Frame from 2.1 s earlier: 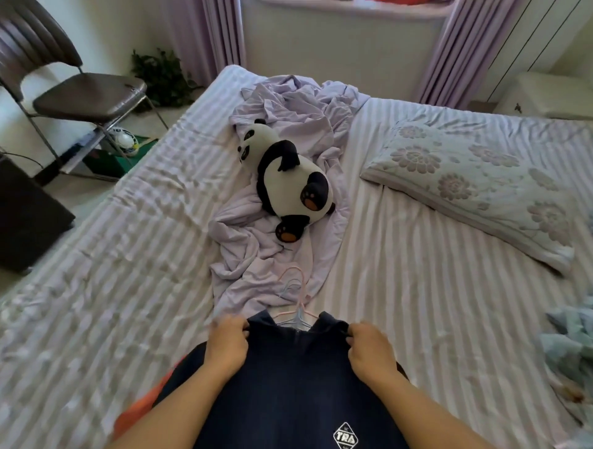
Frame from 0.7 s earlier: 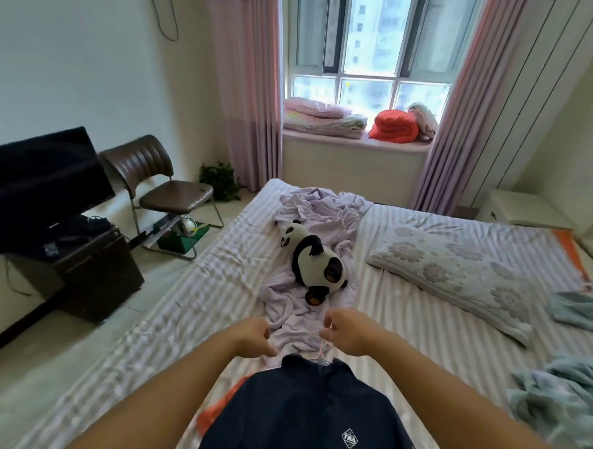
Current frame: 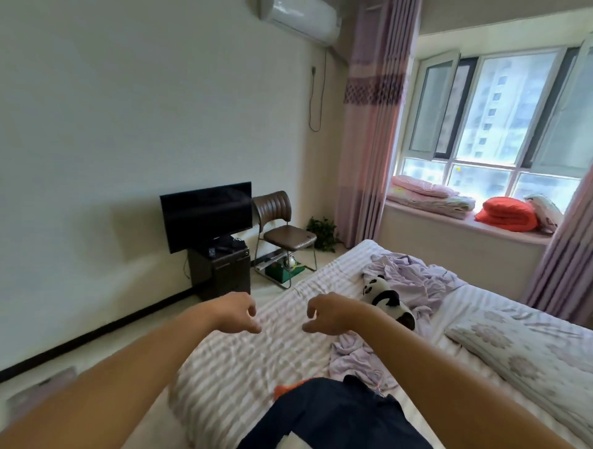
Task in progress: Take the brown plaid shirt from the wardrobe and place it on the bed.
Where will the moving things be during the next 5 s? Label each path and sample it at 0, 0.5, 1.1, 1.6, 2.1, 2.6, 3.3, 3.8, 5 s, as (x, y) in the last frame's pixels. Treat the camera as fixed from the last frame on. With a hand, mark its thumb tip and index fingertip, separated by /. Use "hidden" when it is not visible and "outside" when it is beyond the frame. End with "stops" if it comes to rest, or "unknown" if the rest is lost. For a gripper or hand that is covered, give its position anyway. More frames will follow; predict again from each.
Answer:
left hand: (264, 327)/(255, 314) outside unknown
right hand: (302, 323)/(314, 318) (67, 431)/(112, 403) unknown

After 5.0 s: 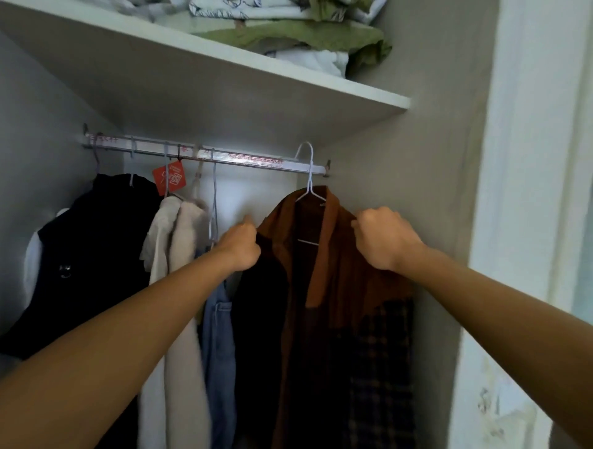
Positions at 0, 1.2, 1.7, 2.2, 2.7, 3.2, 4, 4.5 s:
brown plaid shirt on hanger: (320, 329) outside hidden hidden hidden hidden hidden hidden
left hand: (247, 244)/(249, 228) outside unknown

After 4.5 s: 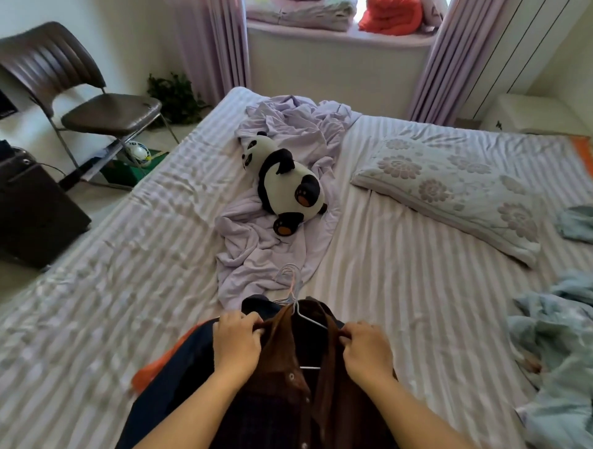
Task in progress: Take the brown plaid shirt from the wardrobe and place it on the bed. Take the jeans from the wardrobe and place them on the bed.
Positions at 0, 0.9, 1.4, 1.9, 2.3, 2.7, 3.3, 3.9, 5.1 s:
brown plaid shirt on hanger: (301, 398) (297, 421) (303, 417) (297, 428) (297, 428) (297, 428) hidden hidden hidden
left hand: (263, 328)/(263, 326) (263, 342)/(264, 328) (252, 367)/(251, 347) outside unknown
right hand: (343, 331)/(338, 334) (334, 346)/(338, 332) (340, 349)/(342, 332) unknown

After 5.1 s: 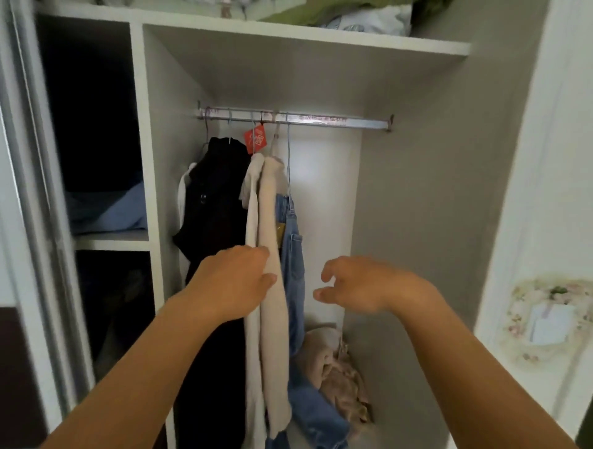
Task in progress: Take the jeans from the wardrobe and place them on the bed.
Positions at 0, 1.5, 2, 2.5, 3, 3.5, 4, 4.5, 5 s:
blue jeans on hanger: (295, 292) (308, 260) (324, 282) (330, 287) (381, 310) outside hidden hidden hidden
left hand: (279, 270)/(267, 261) (285, 197)/(283, 202) (308, 196)/(316, 193) (319, 205)/(321, 207) (340, 162)/(336, 127) (472, 134)/(483, 81) unknown
right hand: (311, 290)/(323, 285) (302, 153)/(299, 153) (338, 181)/(340, 183) (378, 164)/(377, 176) (478, 101)/(473, 121) unknown

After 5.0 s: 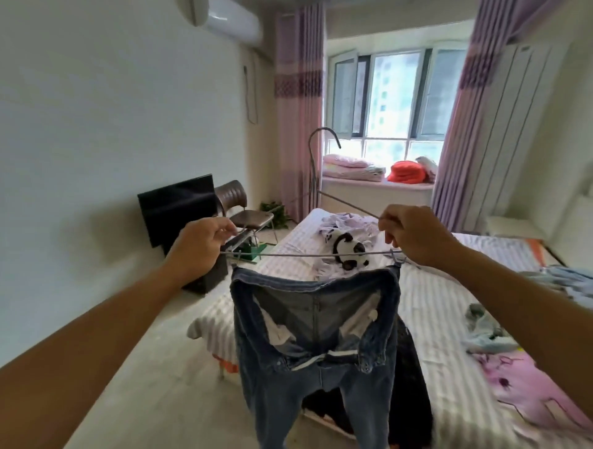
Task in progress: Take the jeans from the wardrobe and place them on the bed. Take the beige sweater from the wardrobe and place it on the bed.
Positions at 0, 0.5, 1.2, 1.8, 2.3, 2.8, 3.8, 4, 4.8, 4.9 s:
blue jeans on hanger: (317, 370) (356, 314) (355, 292) (356, 317) (350, 331) (354, 318) (357, 297) (357, 297) hidden hidden
left hand: (229, 231)/(237, 234) (305, 238)/(309, 241) (325, 253)/(327, 254) (328, 278)/(329, 281) (327, 296)/(326, 296) (331, 283)/(331, 280) (344, 216)/(340, 212) (341, 217)/(334, 212) outside outside
right hand: (383, 222)/(380, 231) (406, 243)/(405, 250) (389, 252)/(386, 255) (381, 285)/(377, 284) (373, 298)/(370, 301) (371, 290)/(371, 291) (358, 211)/(360, 213) (355, 214)/(354, 214) (120, 360)/(102, 335) outside

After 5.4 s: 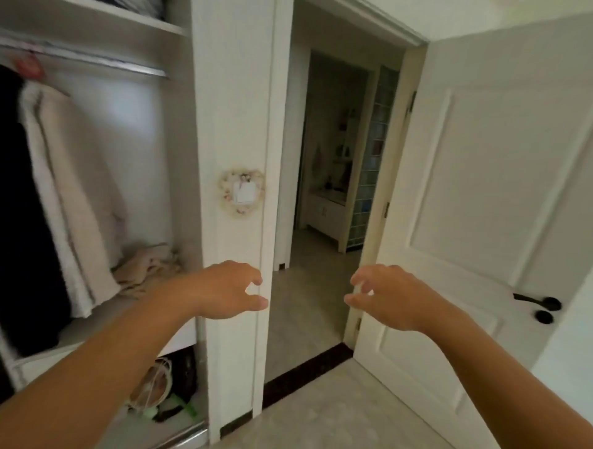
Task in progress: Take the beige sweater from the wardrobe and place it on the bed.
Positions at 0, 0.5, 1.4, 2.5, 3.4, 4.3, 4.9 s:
beige sweater on hanger: (79, 199) (79, 199) (79, 199) (84, 165) (116, 181) (169, 211) (267, 310)
left hand: (273, 298)/(266, 278) (125, 265)/(106, 264) (57, 144)/(53, 134) (49, 125)/(55, 128) (70, 137)/(72, 130) (148, 151)/(168, 140) (274, 225)/(276, 211)
right hand: (341, 292)/(347, 279) (192, 250)/(202, 241) (84, 153)/(104, 159) (57, 104)/(59, 102) (114, 128)/(122, 131) (171, 149)/(184, 152) (310, 271)/(325, 291)

